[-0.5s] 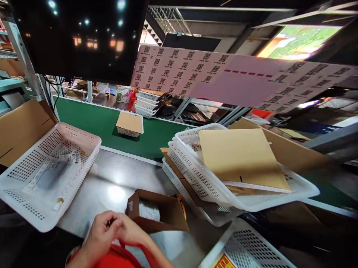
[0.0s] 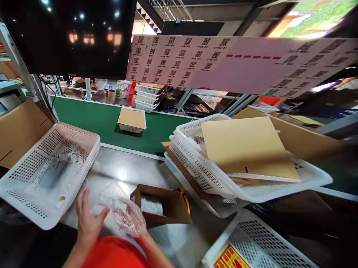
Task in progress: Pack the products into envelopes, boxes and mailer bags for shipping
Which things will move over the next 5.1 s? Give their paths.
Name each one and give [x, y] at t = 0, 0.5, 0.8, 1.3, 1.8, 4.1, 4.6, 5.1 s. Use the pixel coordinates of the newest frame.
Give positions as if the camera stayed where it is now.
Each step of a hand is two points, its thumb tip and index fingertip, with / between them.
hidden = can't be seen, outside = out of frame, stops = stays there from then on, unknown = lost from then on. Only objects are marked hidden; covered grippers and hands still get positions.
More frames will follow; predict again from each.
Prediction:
bubble wrap pouch: [120, 210] [118, 213] [120, 229] [121, 209] [142, 214] [165, 198] [170, 200] hidden
flat grey plastic packet: [50, 176] [50, 176] [50, 176] [50, 176] [50, 176] hidden hidden [60, 169]
left hand: [107, 206]/[95, 193] [106, 222]/[101, 198] [115, 220]/[115, 209] [112, 205]/[114, 201] [133, 233]/[131, 228] unknown
right hand: [113, 214]/[114, 205] [117, 214]/[114, 207] [118, 207]/[119, 213] [123, 210]/[123, 209] [135, 220]/[134, 214] [103, 244]/[115, 188] [177, 203]/[178, 201] [164, 197]/[160, 200]

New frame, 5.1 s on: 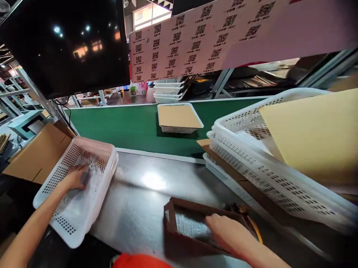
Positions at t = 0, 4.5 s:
small brown cardboard box: [204, 229] [167, 233]
yellow tape dispenser: [246, 220] [247, 241]
left hand: [84, 186]/[88, 168] [155, 218]/[161, 215]
right hand: [211, 225]/[207, 229] [260, 247]/[272, 248]

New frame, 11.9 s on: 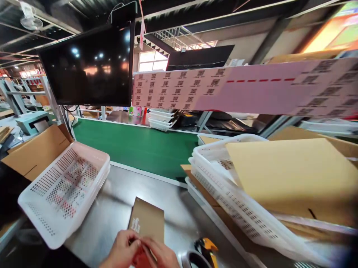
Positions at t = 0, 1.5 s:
small brown cardboard box: [147, 223] [146, 231]
white shipping label: [141, 246] [147, 226]
left hand: [143, 240]/[141, 246] [116, 252]/[117, 256]
right hand: [145, 246]/[138, 241] [155, 220]/[154, 212]

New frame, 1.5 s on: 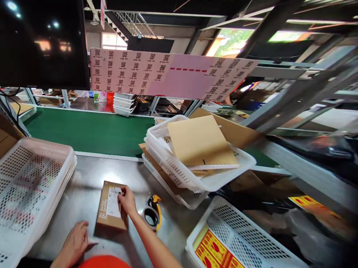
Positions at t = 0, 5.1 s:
small brown cardboard box: [113, 207] [119, 126]
white shipping label: [114, 202] [120, 123]
left hand: [88, 236]/[90, 238] [118, 191]/[111, 168]

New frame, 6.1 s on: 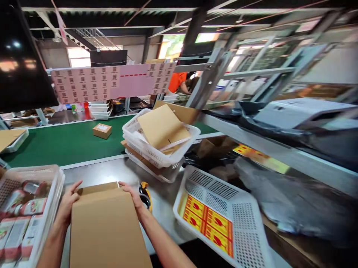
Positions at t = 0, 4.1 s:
large brown cardboard box: [106, 227] [113, 231]
yellow tape dispenser: [145, 197] [119, 219]
left hand: [82, 192]/[82, 182] [88, 192]/[88, 203]

